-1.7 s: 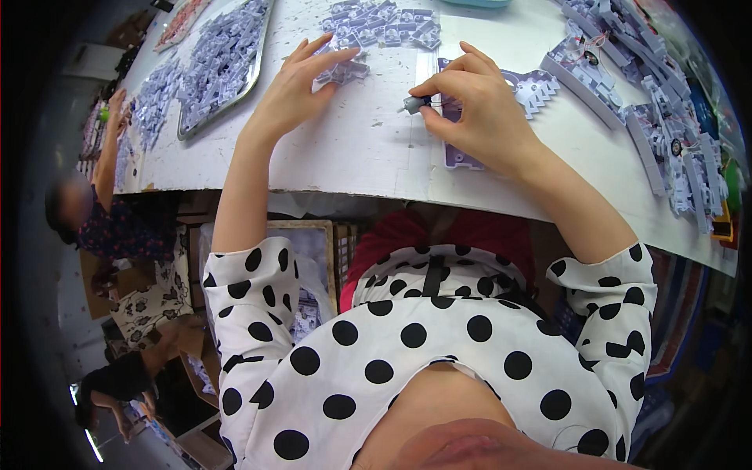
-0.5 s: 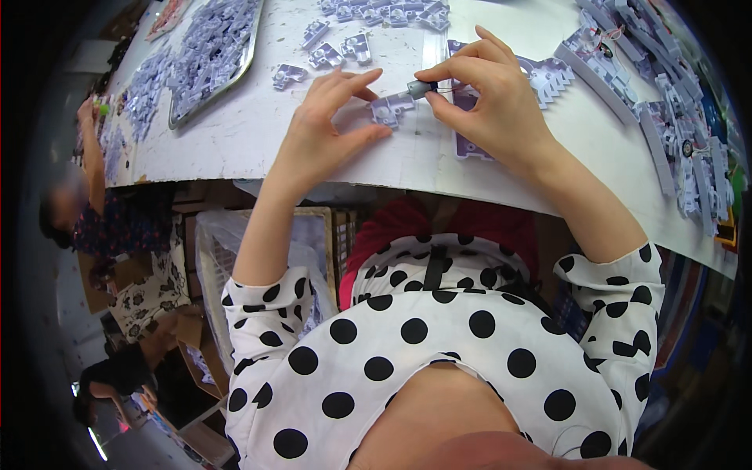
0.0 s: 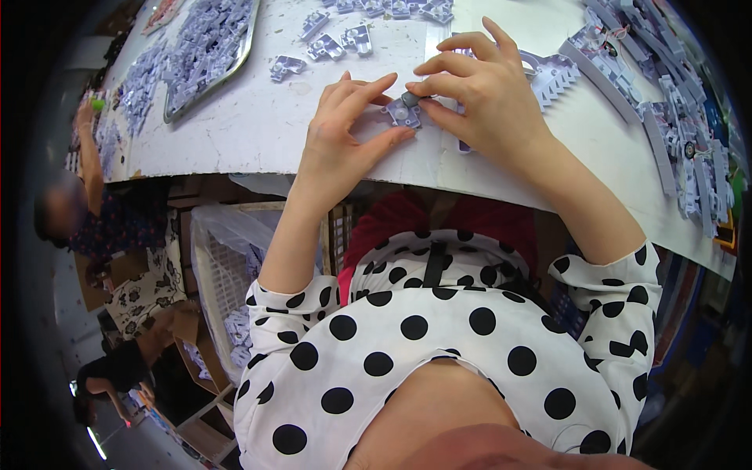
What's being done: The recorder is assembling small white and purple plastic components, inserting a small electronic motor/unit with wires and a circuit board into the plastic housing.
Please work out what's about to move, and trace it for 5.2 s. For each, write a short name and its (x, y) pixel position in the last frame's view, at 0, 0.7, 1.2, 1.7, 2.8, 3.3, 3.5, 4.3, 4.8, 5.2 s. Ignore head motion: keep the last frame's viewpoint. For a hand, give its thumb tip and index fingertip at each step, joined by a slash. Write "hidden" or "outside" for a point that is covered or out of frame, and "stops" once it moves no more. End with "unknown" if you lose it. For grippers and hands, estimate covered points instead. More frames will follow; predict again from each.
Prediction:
small grey motor: (411, 99) (418, 101) (413, 105) (416, 106) (415, 101) (414, 102) (412, 102) (418, 96) (424, 93) (431, 104)
small purple gearbox cover: hidden hidden hidden hidden (352, 102) (359, 105) (374, 101) (396, 98) (403, 97) (409, 107)
left hand: (405, 132)/(397, 76) (399, 130)/(401, 76) outside outside (336, 114)/(361, 114) (350, 137)/(353, 110) (363, 136)/(360, 103) (378, 138)/(383, 108) (383, 137)/(392, 108) (394, 139)/(403, 113)
right hand: (431, 97)/(417, 86) (447, 103)/(429, 94) (432, 108)/(423, 98) (430, 107)/(429, 101) (435, 106)/(431, 96) (433, 106)/(433, 104) (435, 103)/(435, 99) (420, 94)/(412, 75) (446, 100)/(431, 84) (456, 108)/(440, 102)

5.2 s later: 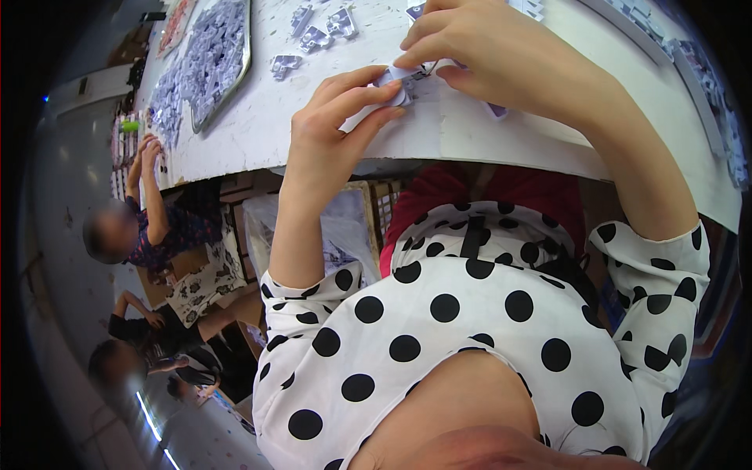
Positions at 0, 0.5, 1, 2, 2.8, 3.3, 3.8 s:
small purple gearbox base: (399, 92) (398, 92) (401, 91) outside (468, 32) (471, 42) (474, 49)
small purple gearbox cover: (397, 79) (393, 82) (396, 83) outside (468, 27) (471, 38) (474, 46)
left hand: (394, 114)/(395, 85) (392, 114)/(395, 88) (390, 112)/(397, 87) (382, 13)/outside (489, 45)/(459, 24) (497, 70)/(482, 30) (357, 36)/(338, 10)
right hand: (445, 69)/(428, 66) (437, 77)/(431, 72) (437, 80)/(420, 72) (472, 7)/outside (499, 4)/outside outside outside

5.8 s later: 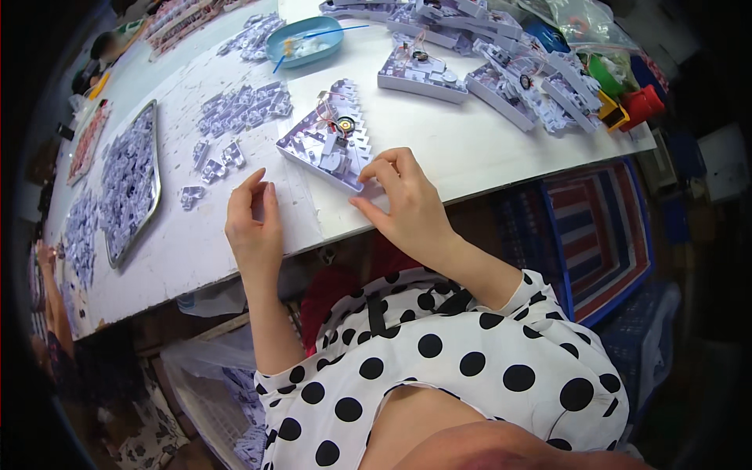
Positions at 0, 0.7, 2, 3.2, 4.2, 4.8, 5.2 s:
triangular purple housing with wired speaker: (330, 141) (324, 136) (322, 149) (419, 54) (369, 136) (407, 65) (418, 54)
small purple gearbox base: (335, 155) (339, 145) (340, 156) (432, 61) (351, 140) hidden hidden
small purple gearbox cover: (335, 153) (339, 142) (340, 154) (432, 59) (351, 138) hidden hidden
left hand: (267, 190)/(261, 173) (269, 187)/(270, 179) (269, 189)/(270, 181) (269, 189)/(270, 181) (325, 126)/(346, 124) (302, 85)/(322, 89) (304, 100)/(316, 96)
right hand: (358, 202)/(367, 182) (363, 185)/(367, 164) (371, 179)/(375, 172) (448, 87)/(456, 86) (425, 147)/(425, 97) (434, 111)/(433, 85) (427, 89)/(431, 67)

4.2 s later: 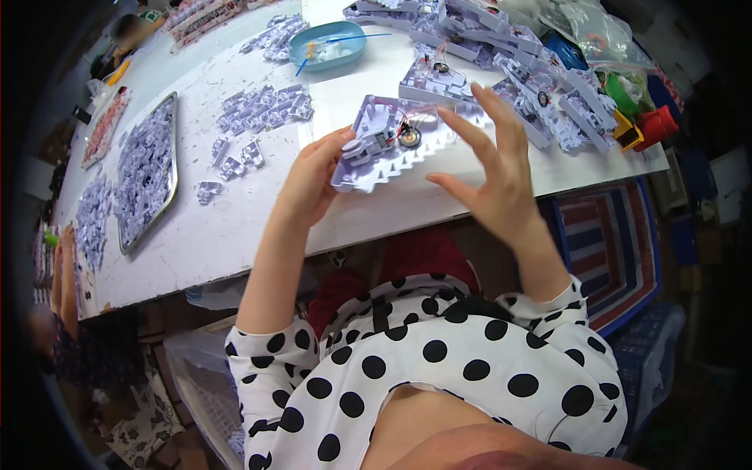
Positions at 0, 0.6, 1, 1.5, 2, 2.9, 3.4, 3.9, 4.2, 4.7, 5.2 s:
triangular purple housing with wired speaker: (385, 143) (428, 76) (438, 64) stops
triangular purple housing with wired speaker: hidden hidden (488, 25) (468, 18) (474, 25) (353, 165) stops
left hand: (343, 132)/(363, 130) (322, 89)/(342, 94) (323, 104)/(335, 100) (359, 129)/(354, 104) (362, 128)/(363, 98) (253, 138)/(255, 120) (238, 204)/(236, 189) (241, 209)/(242, 195) (243, 208)/(245, 194) unknown
right hand: (440, 158)/(442, 110) (450, 123)/(451, 97) (445, 99)/(450, 78) (482, 27)/(493, 17) (494, 18)/(501, 16) (397, 172)/(394, 162) (387, 178)/(392, 151) (388, 179)/(390, 157) stops

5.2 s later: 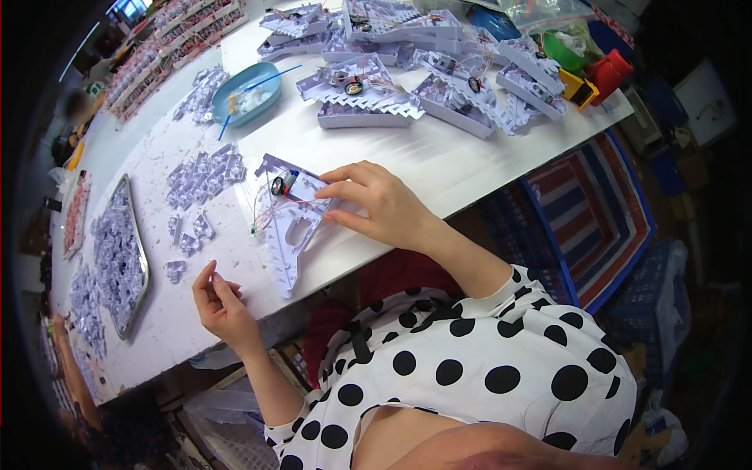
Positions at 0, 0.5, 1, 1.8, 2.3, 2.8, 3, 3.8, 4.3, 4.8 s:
triangular purple housing with wired speaker: (289, 215) (289, 213) (291, 212) (291, 212) (288, 215) (301, 209) (308, 204) (304, 192) (305, 187) (308, 186)
left hand: (214, 275)/(214, 262) (219, 277)/(216, 264) (219, 279)/(217, 266) (219, 273)/(217, 260) (224, 270)/(222, 257) (274, 212)/(263, 192) (288, 194)/(275, 174) (302, 183)/(298, 183) (283, 192)/(282, 172) (292, 192)/(289, 178)
right hand: (329, 219)/(323, 198) (333, 221)/(326, 198) (407, 101)/(402, 78) (437, 26)/(444, 7) (337, 219)/(321, 214) (331, 263)/(319, 245) (334, 273)/(320, 257) (354, 226)/(339, 217) (343, 222)/(328, 211) (347, 222)/(333, 213)

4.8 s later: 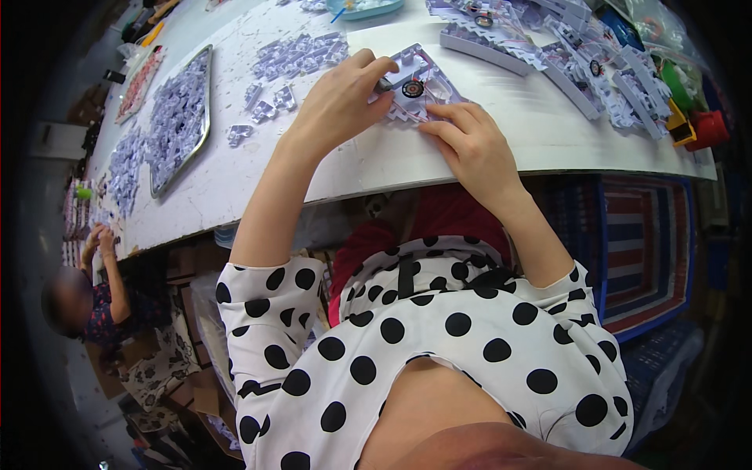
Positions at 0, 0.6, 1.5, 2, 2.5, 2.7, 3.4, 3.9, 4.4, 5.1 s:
small grey motor: (382, 85) (374, 99) (361, 126) (358, 137) (384, 139) (375, 148) (375, 144) (391, 144) (387, 151) (386, 151)
small purple gearbox base: (240, 135) (240, 135) (240, 135) (240, 135) (240, 135) (239, 134) (341, 158) (373, 159) stops
left hand: (392, 91)/(393, 77) (384, 83)/(383, 74) (344, 124)/(344, 126) (346, 146)/(342, 138) (240, 131)/(219, 122) (244, 133)/(228, 113) (342, 171)/(327, 130) (381, 182)/(362, 123) (379, 180)/(363, 126) (228, 92)/(225, 79)
right hand: (437, 138)/(428, 124) (435, 137)/(428, 125) (377, 124)/(375, 103) (372, 143)/(359, 120) (397, 147)/(384, 130) (390, 156)/(377, 141) (389, 153)/(375, 137) (405, 154)/(393, 137) (403, 157)/(393, 143) (401, 159)/(393, 149)

